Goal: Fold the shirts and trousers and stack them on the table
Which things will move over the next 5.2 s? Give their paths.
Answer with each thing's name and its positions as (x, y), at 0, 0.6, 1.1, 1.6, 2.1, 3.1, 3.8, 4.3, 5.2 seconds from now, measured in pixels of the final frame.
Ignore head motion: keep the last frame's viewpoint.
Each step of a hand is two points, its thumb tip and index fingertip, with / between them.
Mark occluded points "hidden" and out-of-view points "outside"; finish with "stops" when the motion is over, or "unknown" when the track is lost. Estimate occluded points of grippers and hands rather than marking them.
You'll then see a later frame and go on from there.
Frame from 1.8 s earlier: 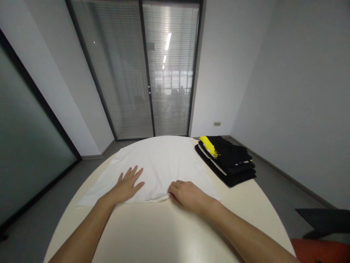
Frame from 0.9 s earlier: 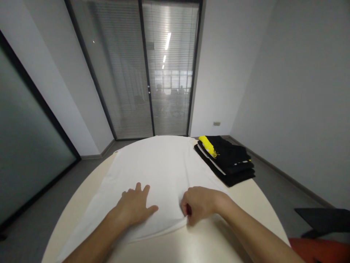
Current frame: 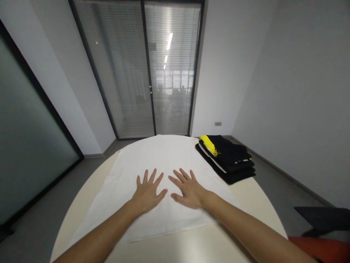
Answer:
white T-shirt: (157, 178) (160, 189) (160, 193) (159, 193) (160, 193) (160, 193) (160, 190) stops
left hand: (167, 191)/(163, 174) (170, 209)/(165, 188) (174, 228)/(168, 199) (180, 240)/(173, 207) (154, 176)/(149, 166) (149, 170)/(147, 167) (116, 164)/(104, 164) unknown

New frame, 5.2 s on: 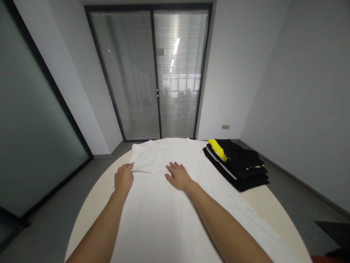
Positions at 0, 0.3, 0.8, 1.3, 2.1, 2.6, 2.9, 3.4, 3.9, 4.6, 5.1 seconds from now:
white T-shirt: (170, 193) (169, 193) (170, 191) (170, 190) (170, 190) (167, 184) (166, 185) (167, 193) (167, 199) (167, 198) (173, 197)
left hand: (129, 171)/(133, 165) (119, 171)/(122, 168) (134, 164)/(132, 157) (140, 161)/(135, 157) (140, 159)/(136, 153) (140, 152)/(134, 148) (138, 152)/(134, 150) (121, 170)/(117, 170) (117, 179)/(119, 174) (131, 174)/(131, 167) (143, 186)/(143, 177)

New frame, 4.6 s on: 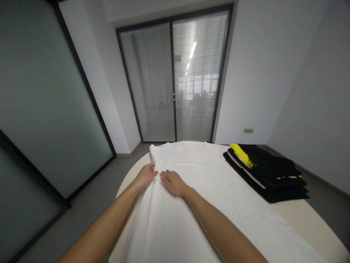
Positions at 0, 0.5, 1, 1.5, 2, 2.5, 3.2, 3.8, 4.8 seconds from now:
white T-shirt: (191, 197) (196, 197) (197, 197) stops
left hand: (157, 172)/(157, 166) (167, 183)/(167, 175) (173, 210)/(170, 199) outside/(179, 254) outside/(203, 261) outside outside (176, 177)/(178, 180) (164, 171)/(162, 164)
right hand: (161, 178)/(159, 175) (166, 172)/(167, 163) (170, 171)/(168, 164) (169, 176)/(165, 170) (174, 173)/(169, 169) (174, 174)/(171, 170) (175, 174)/(172, 171) (175, 175)/(172, 170) (178, 187)/(175, 172)

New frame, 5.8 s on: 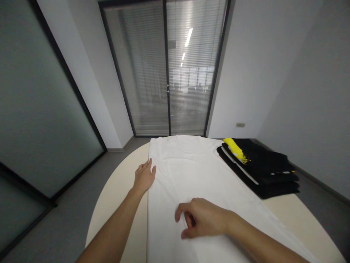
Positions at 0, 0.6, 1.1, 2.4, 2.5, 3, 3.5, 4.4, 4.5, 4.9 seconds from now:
left hand: (154, 167)/(152, 160) (153, 168)/(152, 160) (154, 168)/(152, 160) (154, 169)/(150, 158) (154, 169)/(151, 159) (154, 170)/(156, 161) (157, 172)/(156, 163) (159, 172)/(159, 165) (161, 173)/(160, 166) (162, 177)/(161, 166)
right hand: (187, 240)/(178, 225) outside/(191, 258) outside (162, 155)/(163, 154) (163, 156)/(163, 153) (163, 162)/(166, 155) (169, 175)/(169, 166) (175, 196)/(171, 189) (173, 207)/(167, 194) outside/(152, 254)

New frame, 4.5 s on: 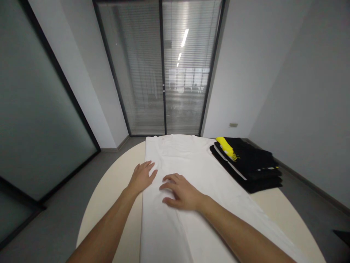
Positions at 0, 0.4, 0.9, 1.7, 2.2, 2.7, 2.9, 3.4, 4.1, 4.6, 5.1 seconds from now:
white T-shirt: (185, 191) (185, 191) (185, 191) (180, 191) (171, 194) (171, 196) (171, 193) (168, 187) stops
left hand: (155, 171)/(155, 164) (157, 174)/(155, 164) (156, 175)/(156, 165) (157, 175)/(154, 164) (151, 167)/(143, 163) (155, 164)/(145, 160) (153, 163)/(143, 158) (151, 161)/(142, 156) (151, 161)/(143, 157) unknown
right hand: (166, 202)/(161, 190) outside/(145, 246) outside/(130, 262) (177, 199)/(172, 179) unknown

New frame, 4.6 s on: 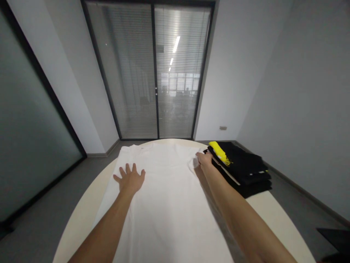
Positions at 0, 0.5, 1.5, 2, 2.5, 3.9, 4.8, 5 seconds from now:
white T-shirt: (162, 197) (162, 197) (160, 198) (160, 199) (161, 198) (172, 198) (170, 197) (170, 196)

